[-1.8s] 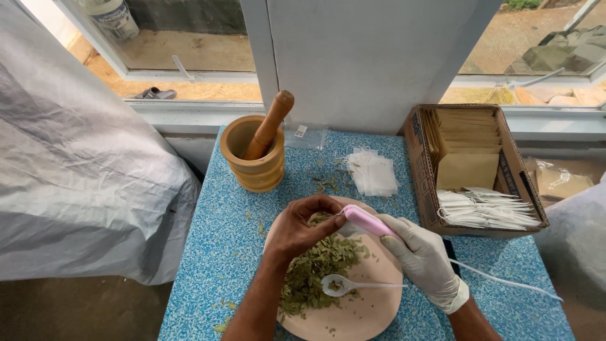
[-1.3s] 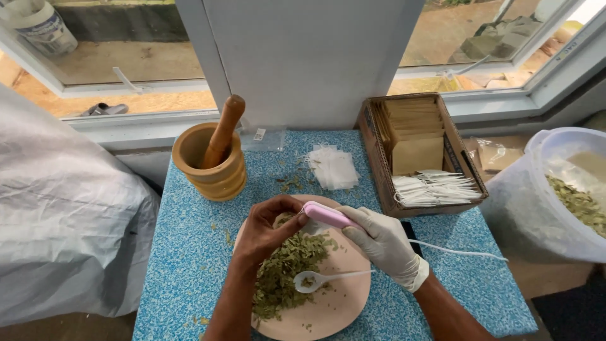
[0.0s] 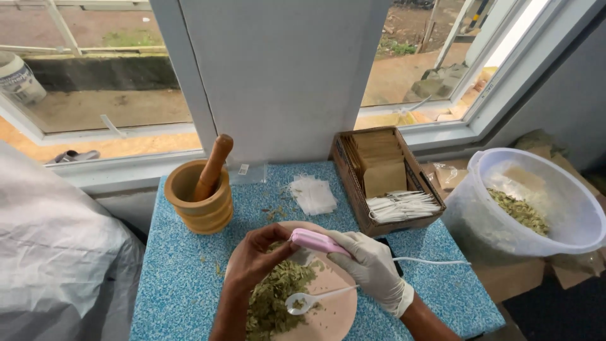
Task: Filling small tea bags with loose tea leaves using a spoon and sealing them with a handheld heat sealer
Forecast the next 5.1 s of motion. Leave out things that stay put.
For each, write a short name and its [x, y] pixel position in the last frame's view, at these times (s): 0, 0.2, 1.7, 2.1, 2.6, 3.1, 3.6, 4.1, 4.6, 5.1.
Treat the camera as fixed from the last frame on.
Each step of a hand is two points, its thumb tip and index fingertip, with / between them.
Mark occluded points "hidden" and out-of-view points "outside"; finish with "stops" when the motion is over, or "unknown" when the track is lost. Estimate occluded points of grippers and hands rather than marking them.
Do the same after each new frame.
pink handheld heat sealer: [328, 244] [329, 248] [434, 257] [435, 259] stops
small white filled tea bag: [300, 253] [302, 258] [294, 234] [293, 235] [299, 240] [294, 258] [302, 247] [301, 243] [384, 168] hidden
left hand: [297, 246]/[299, 245] [300, 245]/[302, 241] [286, 236]/[287, 231] [286, 234]/[287, 231] [288, 241]/[292, 234] [293, 249]/[303, 231] [296, 248]/[296, 244] [301, 248]/[299, 244] [265, 218]/[273, 217] [264, 216]/[270, 216]
right hand: [332, 255]/[328, 232] [333, 259]/[330, 234] [431, 269]/[434, 247] [431, 272]/[437, 244] [433, 238]/[424, 215] [291, 258]/[282, 254] [300, 242]/[284, 226] [300, 237]/[293, 227] [393, 163]/[384, 157] [392, 195]/[398, 199]

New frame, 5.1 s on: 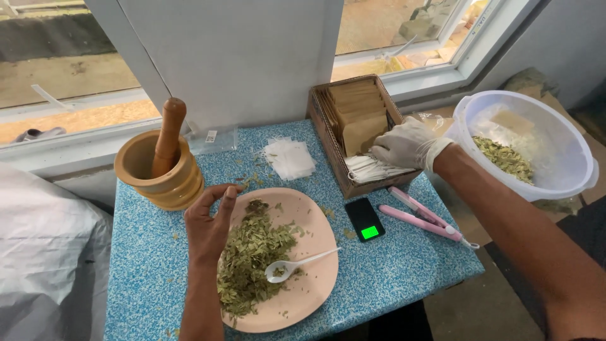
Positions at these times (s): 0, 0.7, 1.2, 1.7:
left hand: [230, 186]/[239, 186] [229, 186]/[240, 184] [228, 186]/[238, 185] [223, 192]/[225, 193]
right hand: [373, 151]/[381, 154] [363, 153]/[376, 153] [370, 146]/[376, 149] [377, 124]/[380, 129]

